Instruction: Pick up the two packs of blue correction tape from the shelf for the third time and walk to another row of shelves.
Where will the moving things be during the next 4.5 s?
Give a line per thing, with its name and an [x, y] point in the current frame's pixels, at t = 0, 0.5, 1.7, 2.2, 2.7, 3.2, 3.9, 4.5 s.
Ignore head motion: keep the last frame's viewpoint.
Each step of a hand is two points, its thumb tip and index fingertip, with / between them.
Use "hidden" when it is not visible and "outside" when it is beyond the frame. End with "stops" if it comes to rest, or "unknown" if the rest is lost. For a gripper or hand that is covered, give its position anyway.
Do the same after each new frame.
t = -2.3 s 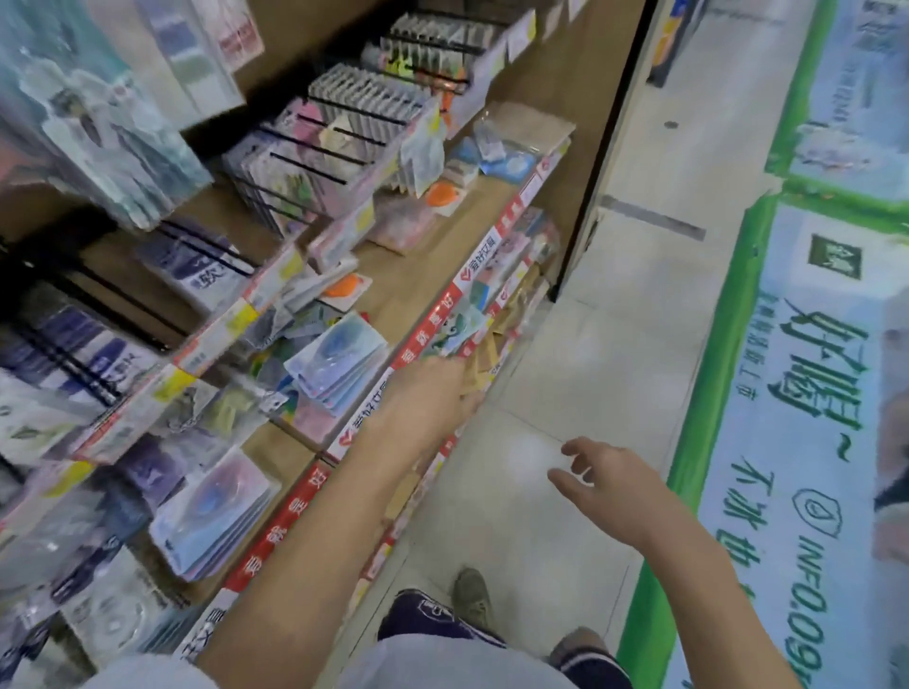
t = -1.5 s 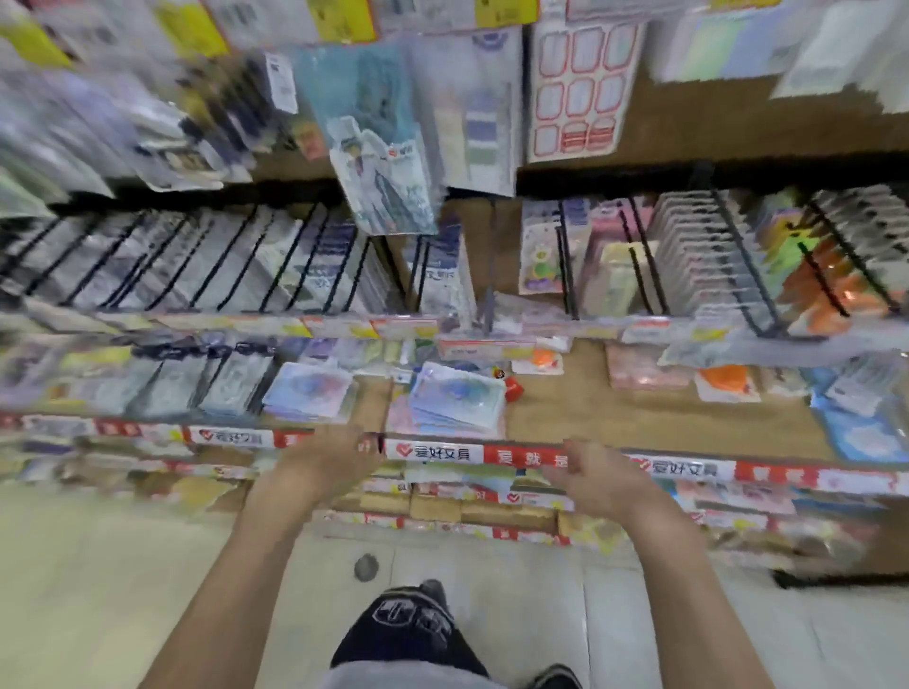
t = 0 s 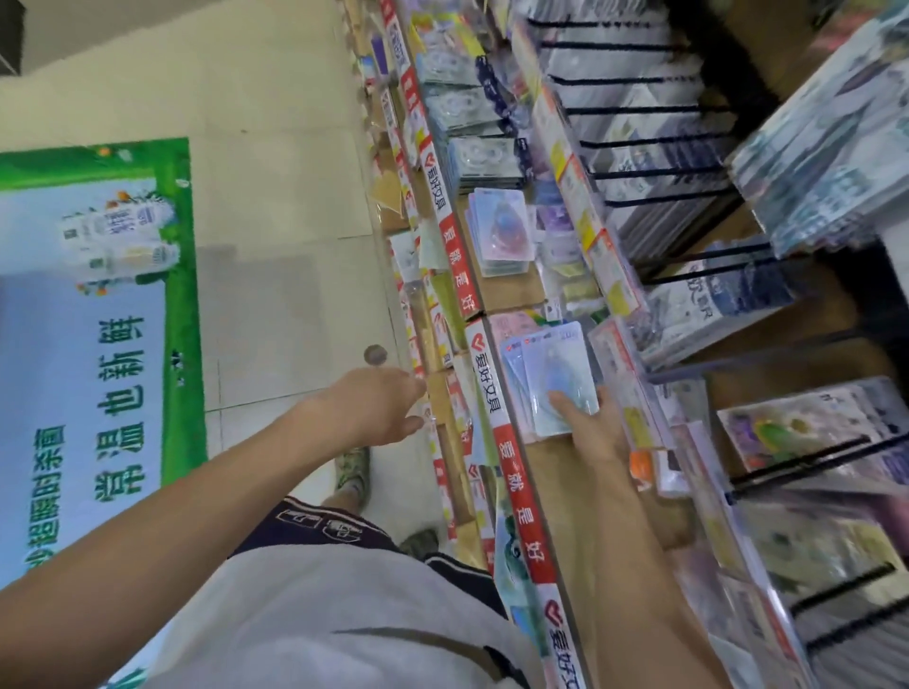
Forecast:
blue correction tape pack: [560, 376] [559, 385] [589, 462] [553, 428] [417, 288] [246, 45] outside outside
blue correction tape pack: hidden hidden [546, 359] [519, 356] [352, 270] [146, 25] outside outside
left hand: [421, 416]/[413, 392] [468, 399]/[466, 388] [574, 383]/[506, 353] [534, 375]/[517, 350] [361, 277]/[352, 261] [160, 41]/[149, 28] outside outside
right hand: [559, 396]/[570, 390] [553, 394]/[571, 387] [588, 469]/[606, 461] [553, 445]/[564, 434] [411, 301]/[422, 291] [235, 49]/[253, 38] outside outside

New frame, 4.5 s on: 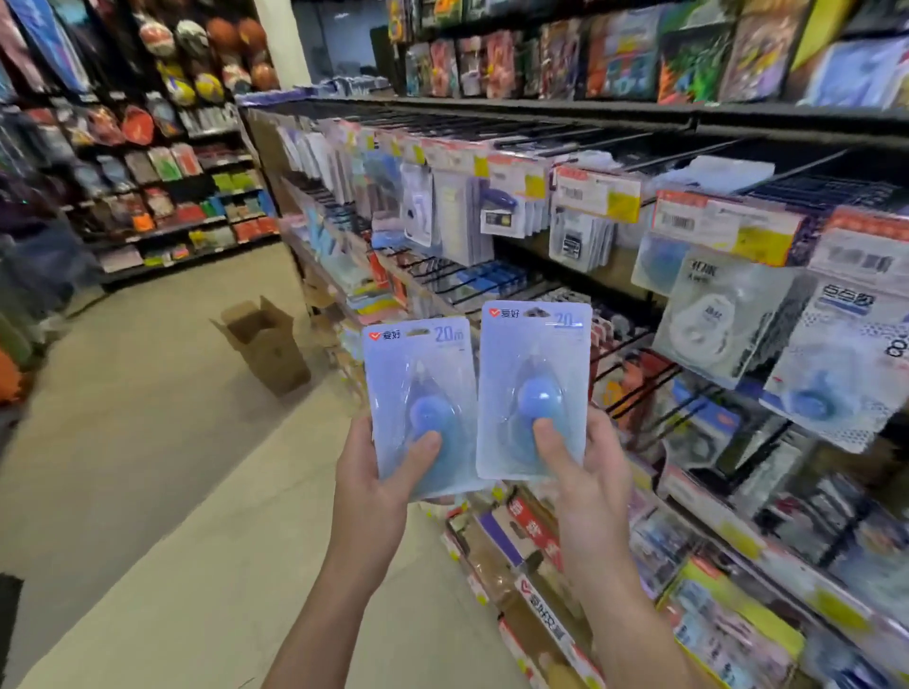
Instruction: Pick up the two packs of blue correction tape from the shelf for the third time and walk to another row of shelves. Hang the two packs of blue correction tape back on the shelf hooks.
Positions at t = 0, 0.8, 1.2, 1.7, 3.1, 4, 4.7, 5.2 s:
blue correction tape pack: [533, 389] [474, 227] [497, 218] [494, 188] [515, 202] [516, 204] [525, 202] [561, 216]
blue correction tape pack: [422, 406] [493, 283] [517, 278] [504, 292] [505, 273] [506, 268] [516, 278] [510, 271]
left hand: [435, 433]/[415, 398] [496, 299]/[494, 277] [516, 293]/[519, 275] [495, 303]/[506, 285] [493, 283]/[506, 268] [499, 286]/[504, 267] [507, 297]/[515, 276] [502, 284]/[513, 268]
right hand: [533, 418]/[543, 407] [550, 308]/[571, 311] [562, 301]/[576, 307] [569, 275]/[588, 278] [582, 288]/[594, 282] [576, 293]/[589, 292] [591, 279]/[609, 279] [619, 277]/[618, 283]

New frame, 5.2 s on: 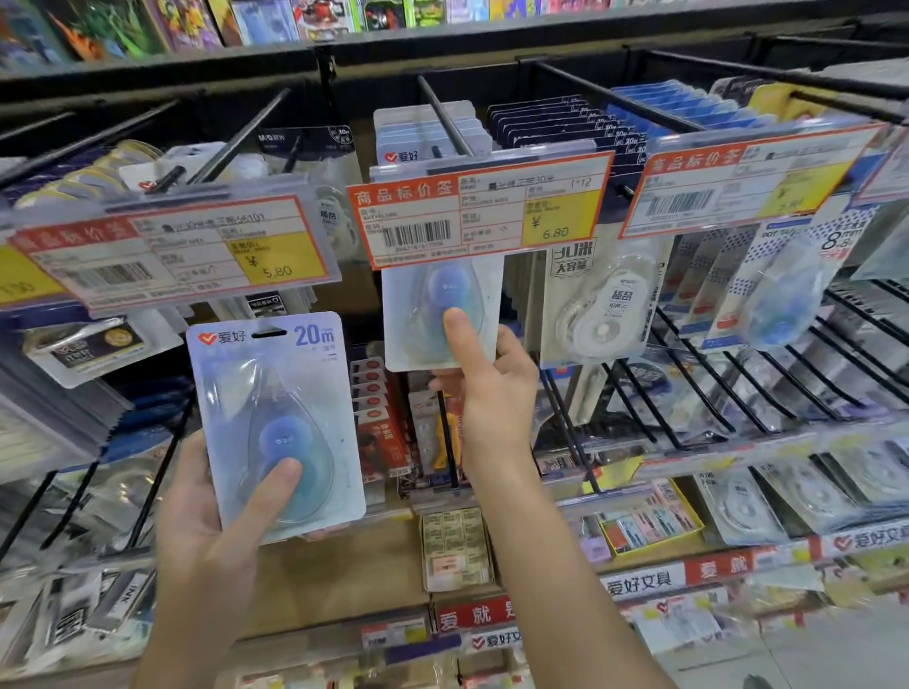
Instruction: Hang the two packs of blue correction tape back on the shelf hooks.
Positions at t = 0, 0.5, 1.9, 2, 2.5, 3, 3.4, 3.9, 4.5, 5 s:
blue correction tape pack: [443, 291] [428, 282] [465, 267] hidden hidden hidden hidden hidden hidden hidden
blue correction tape pack: [277, 426] [271, 425] [420, 386] [428, 377] [463, 352] [458, 332] [451, 321] [444, 281] [440, 271] [441, 263]
left hand: [297, 463]/[267, 414] [290, 466]/[266, 419] [443, 447]/[412, 389] [444, 439]/[417, 376] [465, 403]/[442, 330] [467, 366]/[457, 326] [456, 345]/[439, 335] [444, 288]/[431, 288] [448, 278]/[431, 279] [414, 366]/[372, 358]
right hand: [447, 315]/[447, 323] [439, 277]/[443, 294] [504, 415]/[556, 365] [501, 415]/[554, 364] [502, 416]/[555, 368] [503, 417]/[554, 368] [502, 416]/[555, 368] [506, 416]/[555, 368] [506, 418]/[556, 369] [542, 436]/[580, 421]

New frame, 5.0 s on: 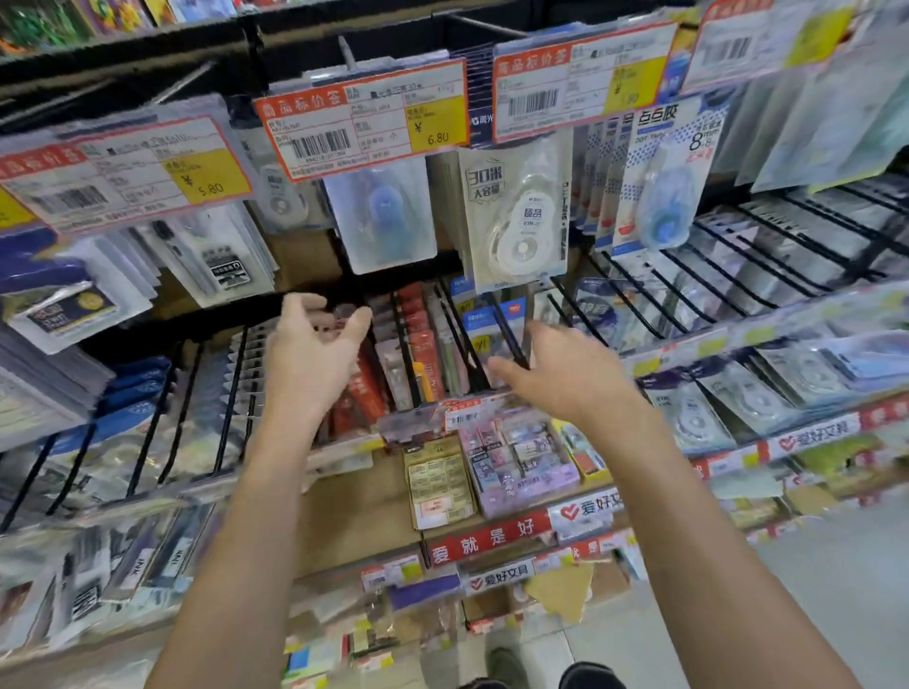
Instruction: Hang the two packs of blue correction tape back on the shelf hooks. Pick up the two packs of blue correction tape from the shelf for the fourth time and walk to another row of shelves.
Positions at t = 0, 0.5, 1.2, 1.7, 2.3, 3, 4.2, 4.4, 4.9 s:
left hand: [368, 306]/[331, 305] [415, 475]/[387, 448] outside/[899, 516] outside outside outside outside outside outside
right hand: [489, 356]/[526, 345] [606, 485]/[631, 451] outside outside outside outside outside outside outside

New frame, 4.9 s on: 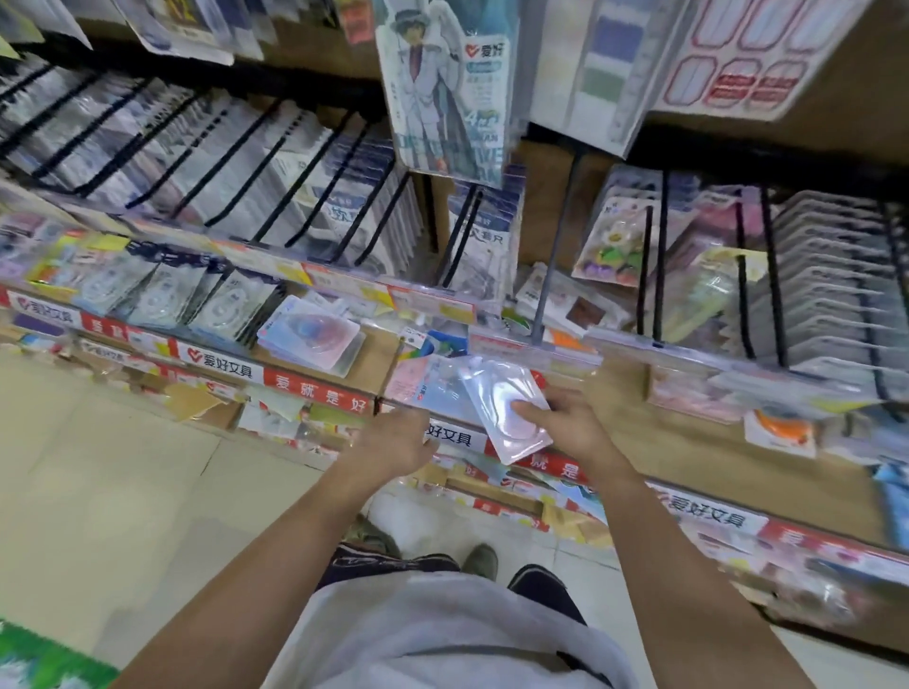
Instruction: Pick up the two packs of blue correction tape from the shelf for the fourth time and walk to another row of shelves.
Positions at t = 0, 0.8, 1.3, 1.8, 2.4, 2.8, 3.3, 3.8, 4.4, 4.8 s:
blue-pink correction tape pack: [506, 406] [586, 442] [581, 441] [577, 431] [575, 424] [544, 424] [376, 430] [7, 503] outside outside
blue-pink correction tape pack: [446, 388] [446, 388] [459, 390] [458, 389] [441, 376] [423, 403] [312, 434] [45, 505] outside outside
left hand: [436, 436]/[421, 426] [507, 387]/[448, 412] [514, 390]/[478, 421] [504, 387]/[447, 405] [488, 370]/[449, 398] [454, 404]/[432, 393] [306, 457]/[304, 445] outside outside outside
right hand: [516, 409]/[524, 414] [595, 453]/[598, 464] [590, 451]/[594, 462] [584, 441]/[590, 451] [583, 432]/[585, 440] [557, 418]/[553, 418] [382, 430]/[383, 413] outside/[19, 499] outside outside

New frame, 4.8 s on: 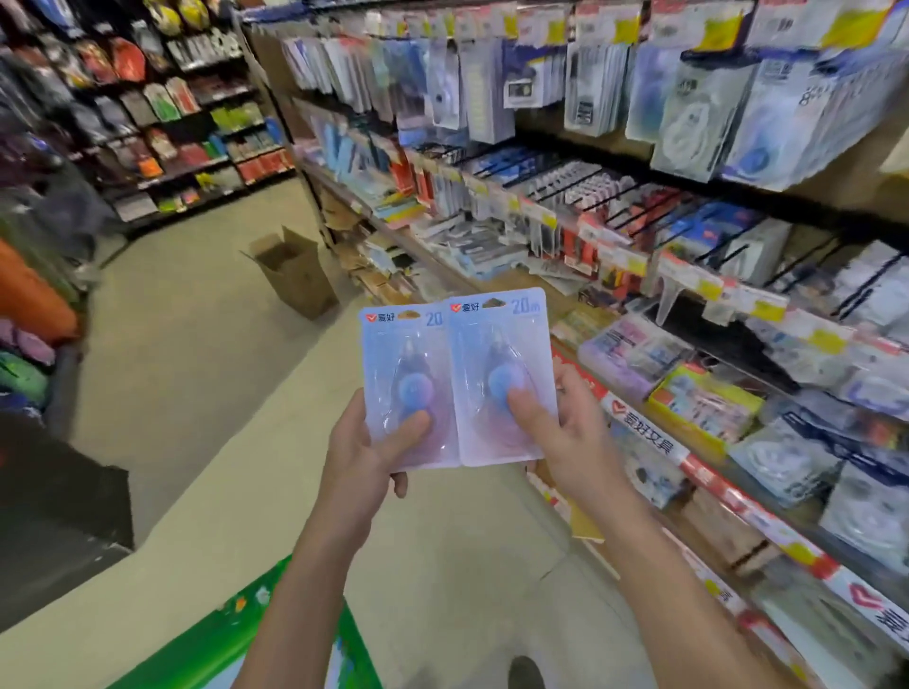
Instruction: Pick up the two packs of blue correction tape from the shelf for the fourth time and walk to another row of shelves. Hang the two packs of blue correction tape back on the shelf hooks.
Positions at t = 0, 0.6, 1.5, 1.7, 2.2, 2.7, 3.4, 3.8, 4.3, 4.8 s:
blue-pink correction tape pack: [504, 376] [466, 230] [514, 160] [546, 150] [600, 113] [605, 97] [608, 111] [627, 109] [641, 106] [652, 105]
blue-pink correction tape pack: [409, 386] [402, 231] [459, 157] [484, 150] [512, 144] [529, 135] [544, 146] [552, 142] [551, 133] [549, 127]
left hand: [428, 419]/[416, 399] [404, 250]/[407, 248] [453, 173]/[462, 159] [477, 164]/[487, 157] [501, 153]/[515, 156] [518, 146]/[535, 143] [538, 160]/[548, 152] [546, 154]/[554, 151] [543, 145]/[553, 142] [541, 138]/[551, 135]
right hand: [506, 388]/[520, 388] [466, 234]/[478, 242] [506, 178]/[519, 178] [536, 171]/[546, 170] [590, 142]/[601, 133] [595, 119]/[612, 112] [603, 130]/[617, 126] [617, 127]/[627, 143] [627, 125]/[636, 144] [644, 117]/[646, 134]

